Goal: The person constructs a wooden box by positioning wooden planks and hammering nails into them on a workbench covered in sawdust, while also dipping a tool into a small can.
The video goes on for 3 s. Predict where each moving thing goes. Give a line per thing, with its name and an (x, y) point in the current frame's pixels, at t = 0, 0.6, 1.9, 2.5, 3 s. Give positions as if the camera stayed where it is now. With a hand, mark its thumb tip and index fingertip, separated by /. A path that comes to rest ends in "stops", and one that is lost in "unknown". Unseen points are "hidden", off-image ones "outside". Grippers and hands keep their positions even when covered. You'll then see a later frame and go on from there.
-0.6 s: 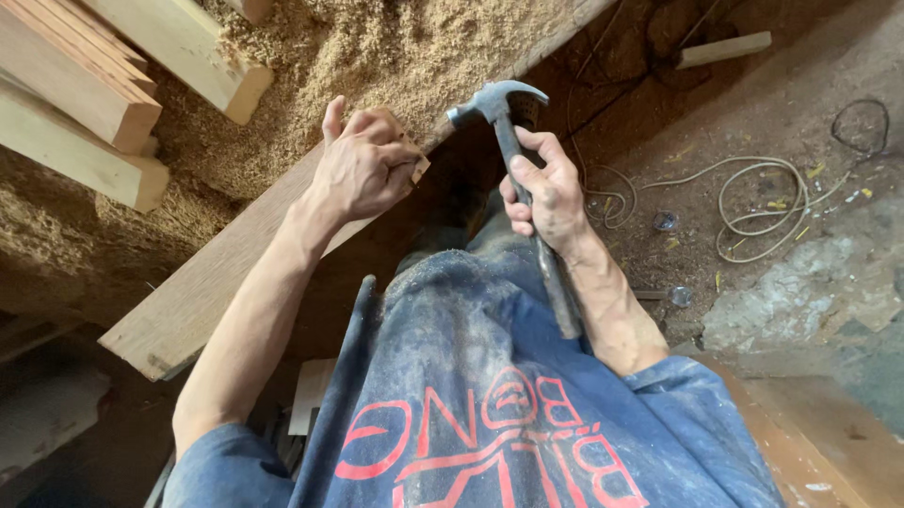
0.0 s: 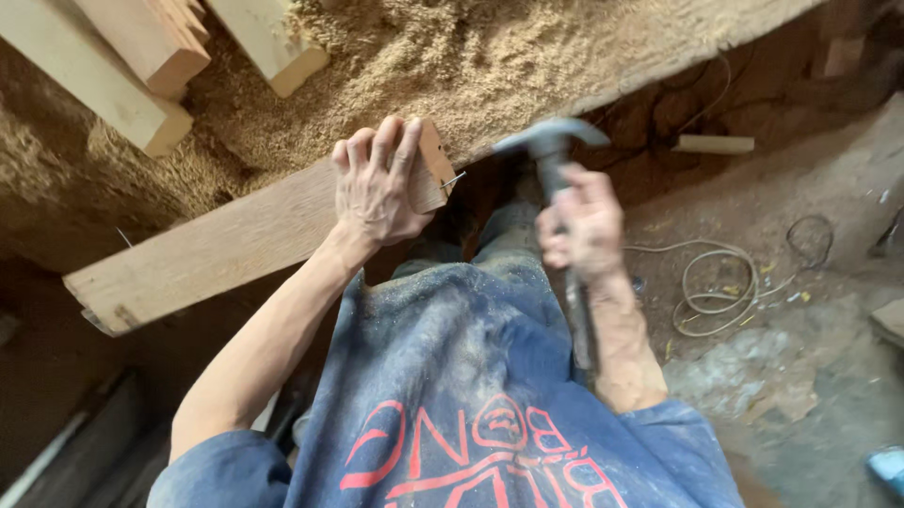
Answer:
steel claw hammer: (561, 212) (517, 229) (695, 157) (576, 207) (533, 211)
long nailed wooden plank assembly: (254, 233) (235, 231) (240, 223) (241, 231) (233, 216)
left hand: (428, 212)/(414, 118) (412, 199)/(413, 111) (436, 210)/(429, 114) (436, 199)/(431, 110) (405, 191)/(392, 100)
right hand: (569, 189)/(568, 169) (544, 207)/(544, 188) (680, 150)/(672, 139) (584, 186)/(584, 165) (563, 178)/(568, 169)

